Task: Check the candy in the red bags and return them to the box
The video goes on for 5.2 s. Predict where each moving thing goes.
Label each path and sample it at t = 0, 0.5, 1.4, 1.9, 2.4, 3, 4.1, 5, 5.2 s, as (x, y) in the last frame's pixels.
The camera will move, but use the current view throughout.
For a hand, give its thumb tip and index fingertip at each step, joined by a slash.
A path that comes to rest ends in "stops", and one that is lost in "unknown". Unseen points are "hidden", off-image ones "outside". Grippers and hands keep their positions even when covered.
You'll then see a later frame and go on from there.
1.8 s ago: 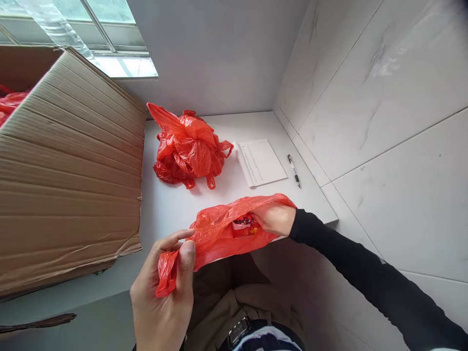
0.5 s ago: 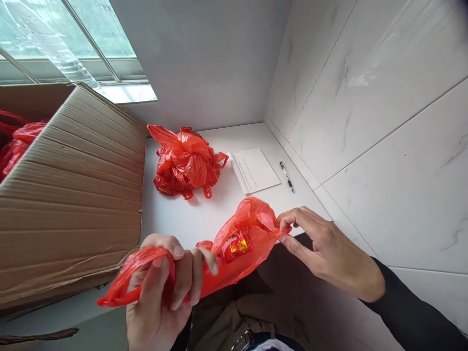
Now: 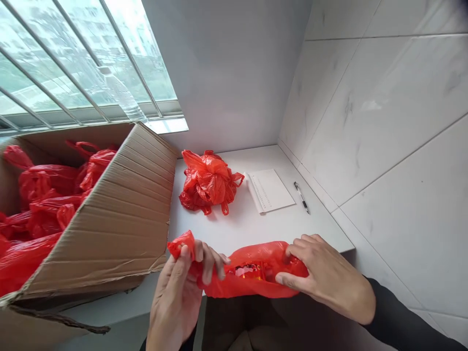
red plastic bag of candy: (249, 271) (211, 286) (213, 273) (206, 275) (209, 266) (206, 262) (205, 264) (215, 274) (214, 266)
left hand: (192, 248)/(206, 265) (142, 252)/(167, 235) (172, 250)/(177, 256) (167, 233)/(173, 237) (168, 235)/(173, 237) (206, 224)/(201, 250) (232, 255)/(224, 257) (189, 255)/(203, 231) (190, 264)/(189, 236)

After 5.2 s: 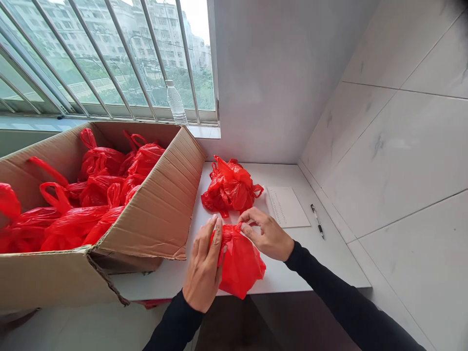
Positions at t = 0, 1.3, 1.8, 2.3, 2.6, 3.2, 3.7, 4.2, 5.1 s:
red plastic bag of candy: (238, 261) (104, 140) hidden hidden hidden hidden hidden hidden hidden
red plastic bag of candy: hidden hidden hidden (239, 192) (246, 246) (248, 251) (252, 246) (244, 253) (251, 265)
left hand: (215, 256)/(223, 229) (98, 125)/(93, 124) unknown

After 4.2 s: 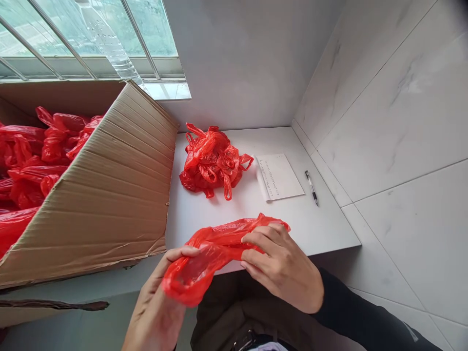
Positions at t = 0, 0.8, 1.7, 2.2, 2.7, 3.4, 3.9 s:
red plastic bag of candy: (223, 249) (234, 258) (230, 254) (237, 261) (226, 262) (229, 264) (230, 262)
left hand: (174, 270)/(189, 253) (185, 274)/(204, 254) (199, 272)/(205, 255) (196, 283)/(194, 255) (203, 283)/(196, 256) (204, 279)/(200, 254) (206, 276)/(204, 257)
right hand: (246, 259)/(245, 258) (278, 252)/(260, 251) (247, 245)/(239, 241) (277, 245)/(263, 244) unknown

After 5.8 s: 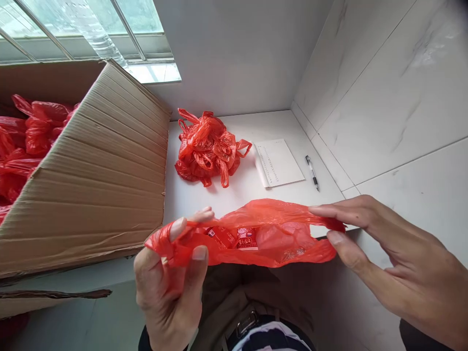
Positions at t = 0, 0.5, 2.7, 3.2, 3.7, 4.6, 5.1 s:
red plastic bag of candy: (249, 237) (246, 242) outside outside outside hidden hidden
red plastic bag of candy: hidden hidden hidden hidden (221, 167) (246, 151) (249, 228)
right hand: (337, 239)/(315, 212) (255, 234)/(223, 221) unknown

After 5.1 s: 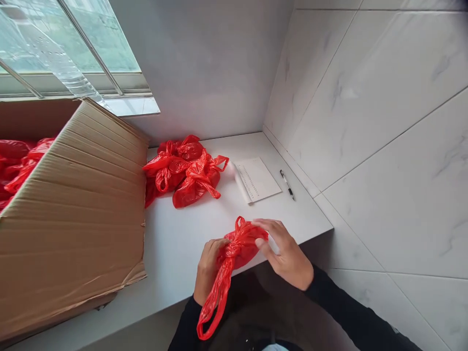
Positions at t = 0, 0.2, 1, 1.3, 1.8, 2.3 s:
red plastic bag of candy: (238, 249) (234, 252) (229, 241) (223, 239) (215, 247) (228, 258)
left hand: (228, 255)/(232, 244) (222, 255)/(223, 250) (200, 243)/(191, 236) (186, 240)/(189, 237) (179, 251)/(182, 249) (211, 260)/(199, 251)
right hand: (258, 248)/(248, 233) (255, 237)/(250, 235) (260, 220)/(264, 224) (266, 210)/(267, 208) (234, 243)/(230, 236) unknown

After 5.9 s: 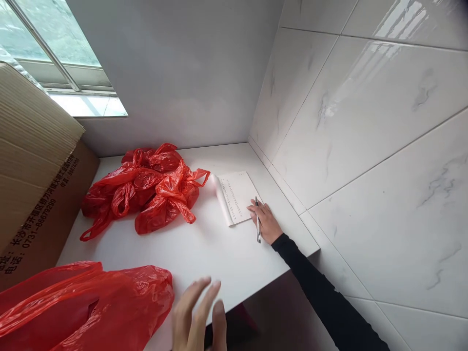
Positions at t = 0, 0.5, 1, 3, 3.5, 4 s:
white notepad: (238, 197) (234, 238) (232, 236) (228, 230) stops
black and clear pen: (257, 219) (270, 272) (249, 205) (240, 211) stops
left hand: (216, 304)/(214, 284) (214, 258)/(210, 236) (216, 255)/(207, 233) unknown
right hand: (252, 214)/(247, 210) (258, 262)/(250, 252) (236, 207)/(234, 206) (229, 219)/(225, 214) stops

